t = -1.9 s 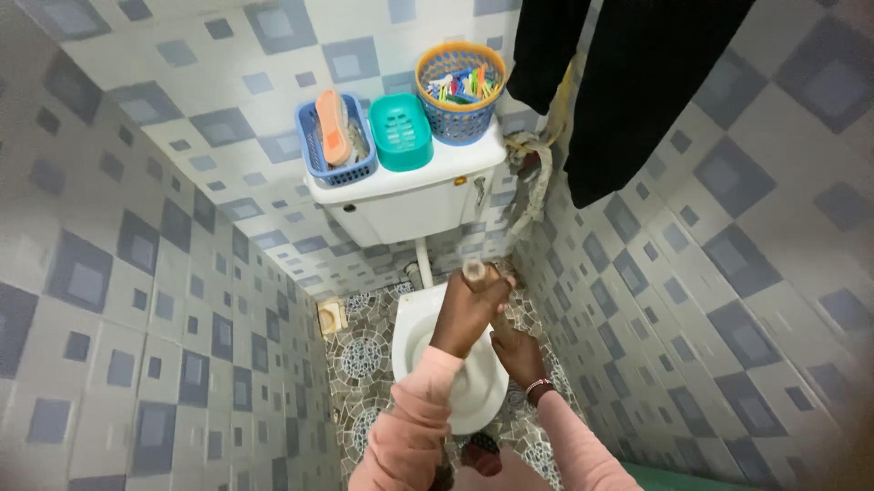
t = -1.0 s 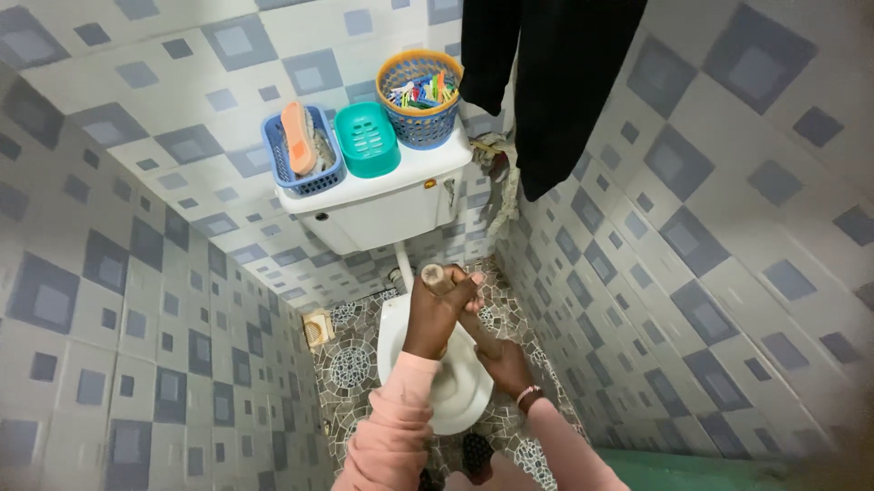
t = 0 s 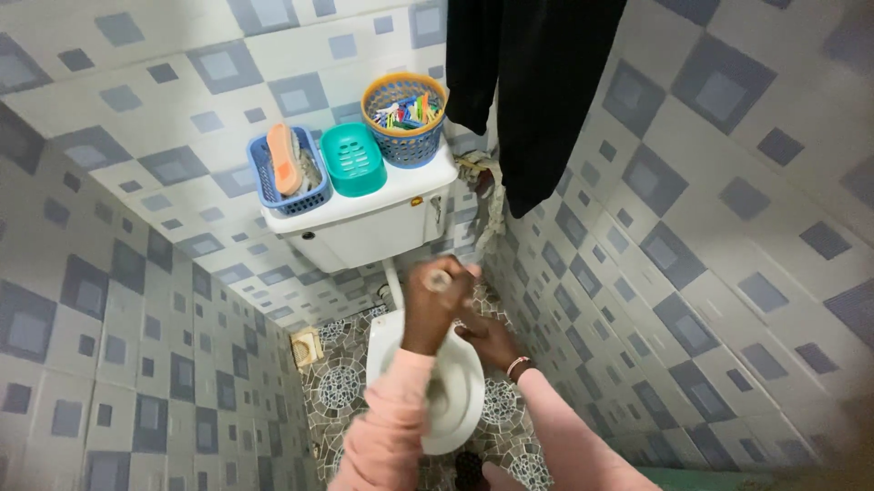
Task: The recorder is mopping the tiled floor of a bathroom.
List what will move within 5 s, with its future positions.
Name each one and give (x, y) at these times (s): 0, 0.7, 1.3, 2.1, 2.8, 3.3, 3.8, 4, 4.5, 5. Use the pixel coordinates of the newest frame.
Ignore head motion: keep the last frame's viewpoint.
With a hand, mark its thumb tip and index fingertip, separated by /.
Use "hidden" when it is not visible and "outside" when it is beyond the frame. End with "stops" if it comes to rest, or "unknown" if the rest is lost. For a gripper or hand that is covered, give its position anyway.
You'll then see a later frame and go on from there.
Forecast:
grey string mop with wooden handle: (464, 315) (468, 325) (441, 317) (453, 325) (390, 307) (428, 310) (461, 322) (459, 309) (429, 338) (456, 307)
left hand: (469, 275)/(468, 289) (493, 319)/(482, 332) (446, 282)/(440, 302) (470, 314)/(457, 327) (340, 273)/(346, 288) (442, 286)/(428, 305) (482, 322)/(476, 333) (468, 310)/(468, 319) (388, 280)/(384, 300) (483, 317)/(475, 329)
right hand: (461, 335)/(460, 331) (474, 351)/(481, 346) (445, 328)/(445, 322) (467, 331)/(469, 327) (395, 319)/(403, 317) (456, 332)/(457, 337) (453, 314)/(451, 316) (444, 331)/(445, 327) (431, 354)/(436, 355) (438, 316)/(439, 313)

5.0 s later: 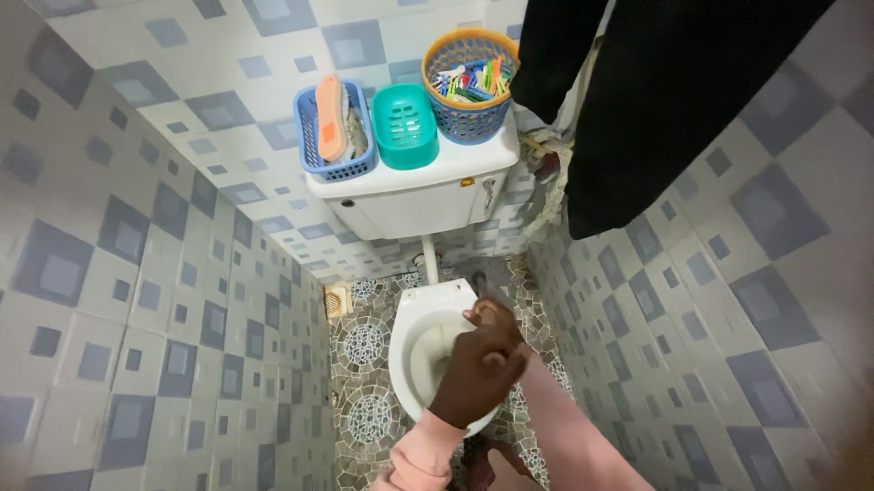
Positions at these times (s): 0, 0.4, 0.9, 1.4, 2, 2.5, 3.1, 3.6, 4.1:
grey string mop with wooden handle: (489, 316) (453, 314) (478, 344) (491, 321) (476, 310) (453, 359) (505, 317) (508, 317) (482, 339)
left hand: (522, 351)/(511, 361) (420, 281)/(423, 301) (438, 289)/(433, 313) (528, 339)/(492, 360) (471, 300)/(475, 315) (389, 275)/(388, 303) (542, 335)/(531, 321) (557, 312)/(549, 296) (462, 264)/(457, 262)
right hand: (467, 313)/(468, 309) (439, 318)/(448, 321) (474, 353)/(479, 352) (485, 289)/(496, 295) (464, 312)/(467, 309) (448, 372)/(460, 375) (504, 300)/(516, 280) (488, 302)/(476, 294) (470, 346)/(477, 336)

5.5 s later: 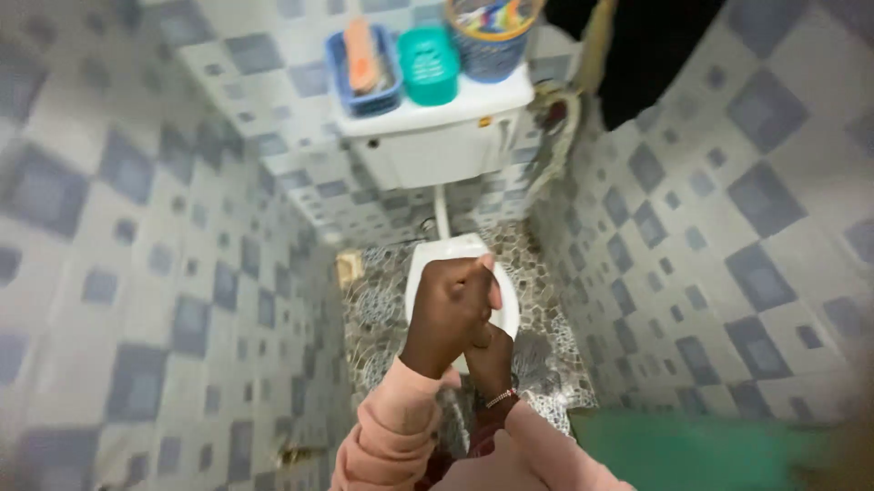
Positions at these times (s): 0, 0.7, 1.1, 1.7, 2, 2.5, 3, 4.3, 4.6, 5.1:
grey string mop with wooden handle: (478, 334) (335, 344) (324, 269) (283, 260) (261, 293) (250, 344) (266, 375) outside outside (467, 480)
left hand: (490, 262)/(494, 308) (308, 299)/(318, 335) (310, 232)/(331, 230) (218, 233)/(233, 204) (135, 277)/(149, 245) (125, 359)/(165, 344) (142, 415)/(172, 403) outside outside outside
right hand: (461, 334)/(468, 345) (320, 337)/(321, 327) (338, 259)/(319, 262) (277, 293)/(276, 291) (279, 312)/(287, 308) (272, 351)/(274, 346) (281, 382)/(290, 379) (269, 488)/(277, 481) outside (466, 450)/(465, 441)

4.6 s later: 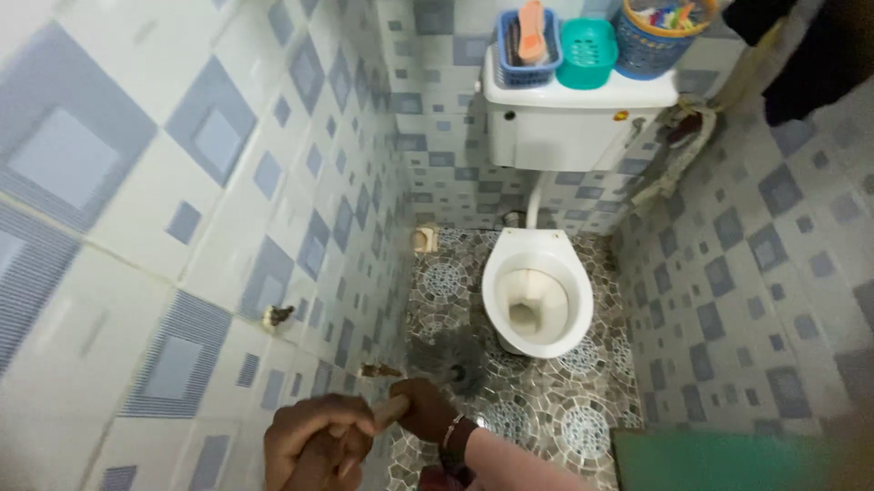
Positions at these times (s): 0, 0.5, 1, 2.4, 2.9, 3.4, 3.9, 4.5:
grey string mop with wooden handle: (397, 406) (576, 423) (459, 445) outside outside outside outside outside
left hand: (330, 415)/(356, 414) (553, 434)/(567, 451) (437, 482)/(461, 485) outside outside outside outside outside
right hand: (386, 412)/(396, 408) (554, 411)/(554, 404) (436, 434)/(440, 431) (397, 487)/(398, 479) outside outside outside outside

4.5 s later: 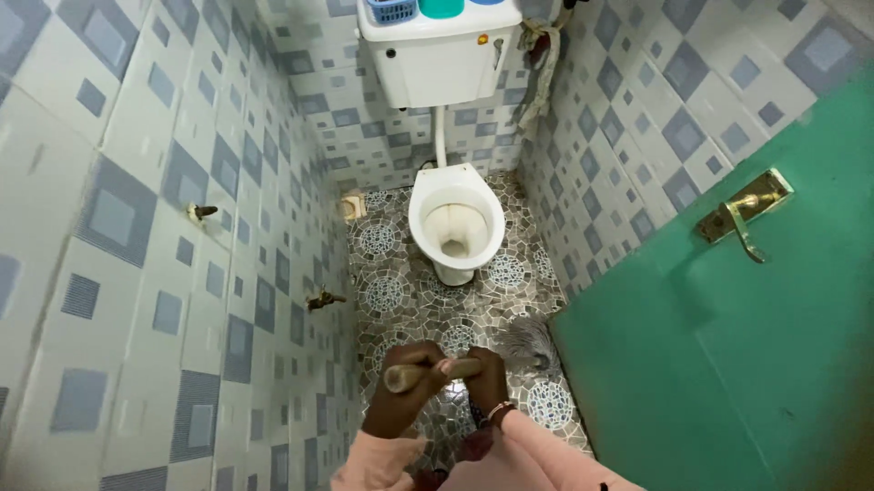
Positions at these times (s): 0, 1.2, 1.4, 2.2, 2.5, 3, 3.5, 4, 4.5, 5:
grey string mop with wooden handle: (468, 367) (488, 369) (480, 380) (456, 405) (465, 410) (448, 442) (376, 468) (485, 433) (396, 479) outside
left hand: (446, 365)/(440, 379) (470, 363)/(468, 374) (481, 385)/(475, 398) (521, 408)/(507, 414) (500, 419)/(495, 415) (445, 487)/outside outside/(396, 489) (470, 439)/(469, 442) outside outside
right hand: (458, 366)/(461, 368) (475, 372)/(479, 373) (463, 374)/(470, 376) (444, 373)/(446, 366) (462, 387)/(463, 380) (432, 424)/(435, 420) (376, 455)/(368, 444) (468, 428)/(477, 430) (379, 464)/(384, 457) outside

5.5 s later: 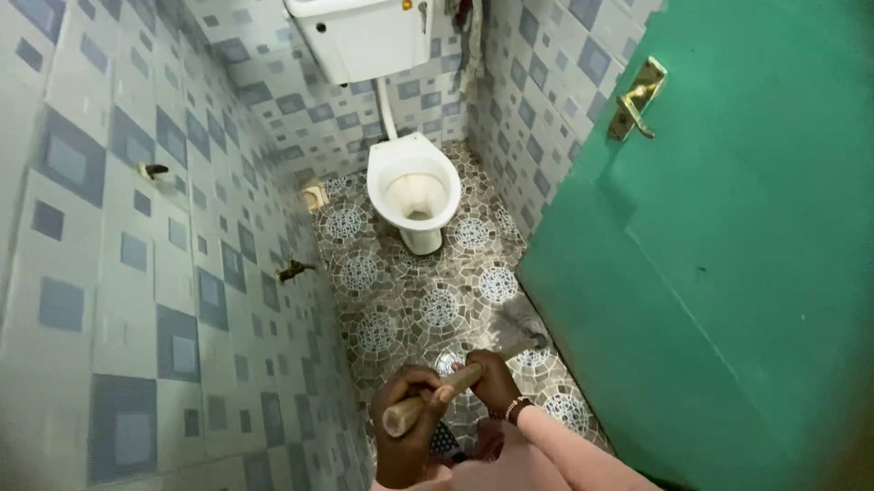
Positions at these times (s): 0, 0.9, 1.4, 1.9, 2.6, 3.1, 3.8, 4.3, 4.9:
grey string mop with wooden handle: (470, 374) outside outside outside outside outside outside outside outside
left hand: (442, 387)/(435, 387) outside outside outside outside outside outside outside outside
right hand: (462, 377)/(464, 375) outside/(406, 488) outside outside outside outside outside outside (383, 482)/(389, 474)

